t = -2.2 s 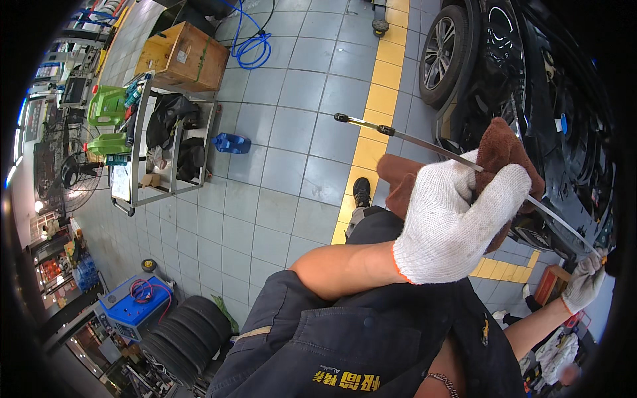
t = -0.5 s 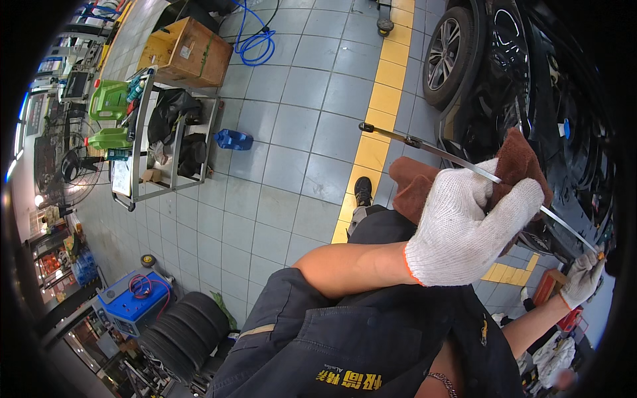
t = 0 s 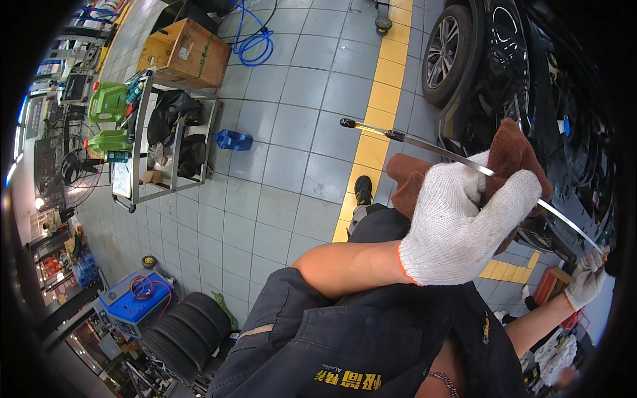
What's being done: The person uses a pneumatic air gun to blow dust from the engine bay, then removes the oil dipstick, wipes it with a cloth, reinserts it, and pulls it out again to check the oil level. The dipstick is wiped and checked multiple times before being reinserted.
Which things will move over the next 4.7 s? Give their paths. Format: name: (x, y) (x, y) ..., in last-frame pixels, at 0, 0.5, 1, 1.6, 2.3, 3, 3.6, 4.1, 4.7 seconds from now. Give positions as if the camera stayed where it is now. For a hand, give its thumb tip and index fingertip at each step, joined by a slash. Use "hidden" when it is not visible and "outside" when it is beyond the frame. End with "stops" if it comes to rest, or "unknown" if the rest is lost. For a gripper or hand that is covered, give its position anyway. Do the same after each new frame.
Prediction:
metal oil dipstick: (486, 170) (488, 172) (486, 171) (481, 175) (479, 177) (481, 171) (474, 156) (485, 161) (483, 163)
brown cloth: (505, 159) (508, 163) (506, 161) (505, 160) (503, 155) (504, 148) (497, 142) (508, 148) (508, 147)
left hand: (540, 182)/(532, 198) (536, 194)/(523, 219) (531, 186)/(528, 206) (532, 185)/(522, 214) (528, 180)/(524, 202) (528, 170)/(526, 204) (531, 156)/(534, 181) (536, 165)/(537, 189) (535, 160)/(533, 192)

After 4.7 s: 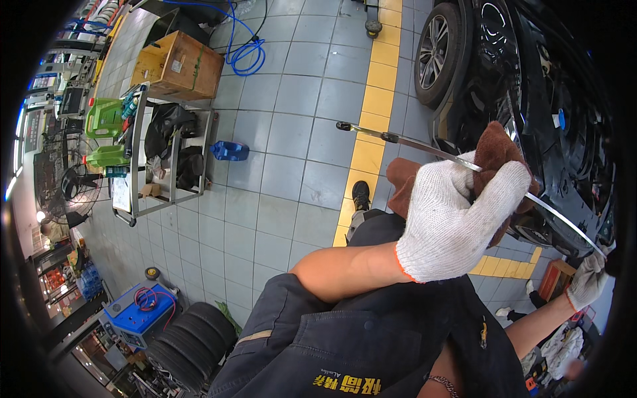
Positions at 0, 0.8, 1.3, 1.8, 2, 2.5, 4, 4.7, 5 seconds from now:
metal oil dipstick: (474, 166) (472, 170) (475, 170) (474, 169) (474, 168) (474, 167) (473, 169) (469, 169) (489, 184)
left hand: (520, 170)/(520, 202) (525, 178)/(519, 204) (526, 175)/(521, 195) (526, 180)/(522, 195) (523, 174)/(522, 190) (525, 172)/(519, 196) (523, 176)/(524, 202) (516, 179)/(517, 200) (505, 165)/(512, 189)

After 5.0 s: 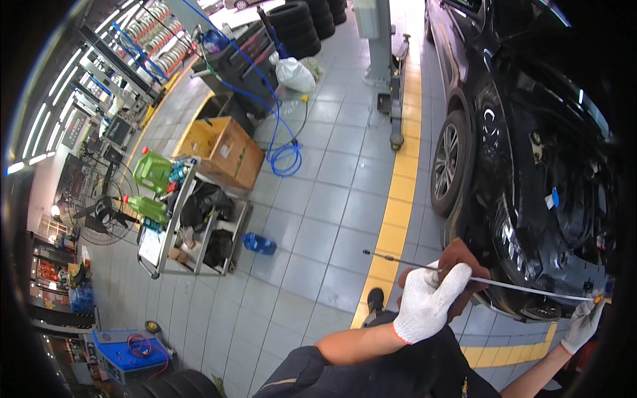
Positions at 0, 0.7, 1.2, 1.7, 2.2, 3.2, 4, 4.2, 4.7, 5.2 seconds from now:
metal oil dipstick: (476, 280) (460, 276) (470, 272) (471, 270) (469, 270) (465, 269) stops
left hand: (463, 266)/(474, 280) (480, 275)/(482, 291) (478, 282)/(481, 295) (476, 276)/(481, 293) (478, 275)/(482, 293) (472, 273)/(481, 288) (474, 276)/(480, 286) (472, 273)/(480, 284) (473, 271)/(479, 280) (474, 270)/(480, 278)

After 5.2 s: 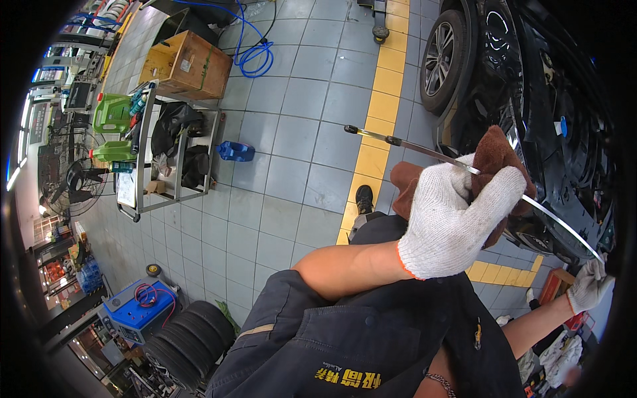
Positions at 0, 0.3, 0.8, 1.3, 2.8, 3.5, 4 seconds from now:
left hand: (518, 177)/(521, 189) (515, 177)/(520, 191) (514, 179)/(514, 201) (517, 180)/(520, 202) (514, 178)/(518, 195) stops

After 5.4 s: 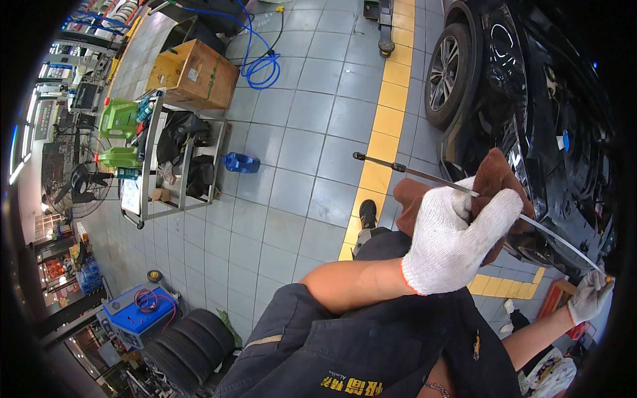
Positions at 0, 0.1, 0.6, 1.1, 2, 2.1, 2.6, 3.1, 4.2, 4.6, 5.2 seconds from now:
left hand: (513, 199)/(517, 218) (514, 199)/(517, 218) (515, 198)/(518, 219) (516, 200)/(515, 215) (514, 199)/(521, 210) (513, 198)/(519, 209) (514, 195)/(517, 210) (512, 192)/(518, 204) stops

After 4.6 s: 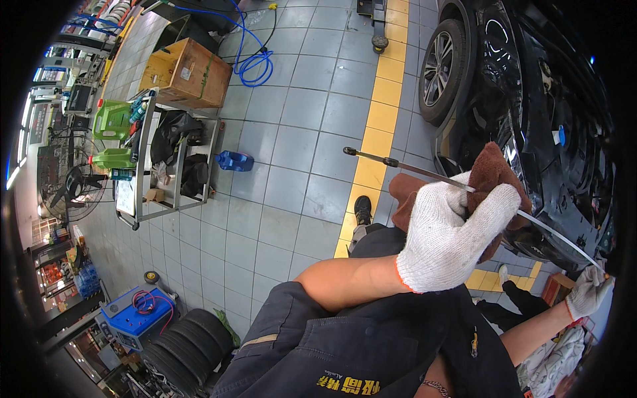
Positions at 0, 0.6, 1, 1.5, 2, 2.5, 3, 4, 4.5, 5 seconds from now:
metal oil dipstick: (469, 188) (469, 189) (468, 189) (468, 189) (466, 190) (467, 189) (467, 189) (464, 182) (463, 172) (470, 183)
left hand: (511, 195)/(515, 203) (509, 192)/(516, 202) (508, 193)/(515, 204) (509, 192)/(514, 207) (508, 192)/(514, 204) (509, 196)/(514, 207) (508, 196)/(513, 207) (508, 194)/(509, 209) (512, 181)/(515, 198) (518, 189)/(521, 209)
right hand: (608, 281)/(608, 274) (606, 281)/(607, 275) (607, 281)/(607, 274) (607, 281)/(607, 274) (607, 281)/(607, 273) (607, 282)/(607, 275) (608, 283)/(607, 276) (600, 270)/(597, 268) (589, 287)/(593, 270) (594, 289)/(596, 276)

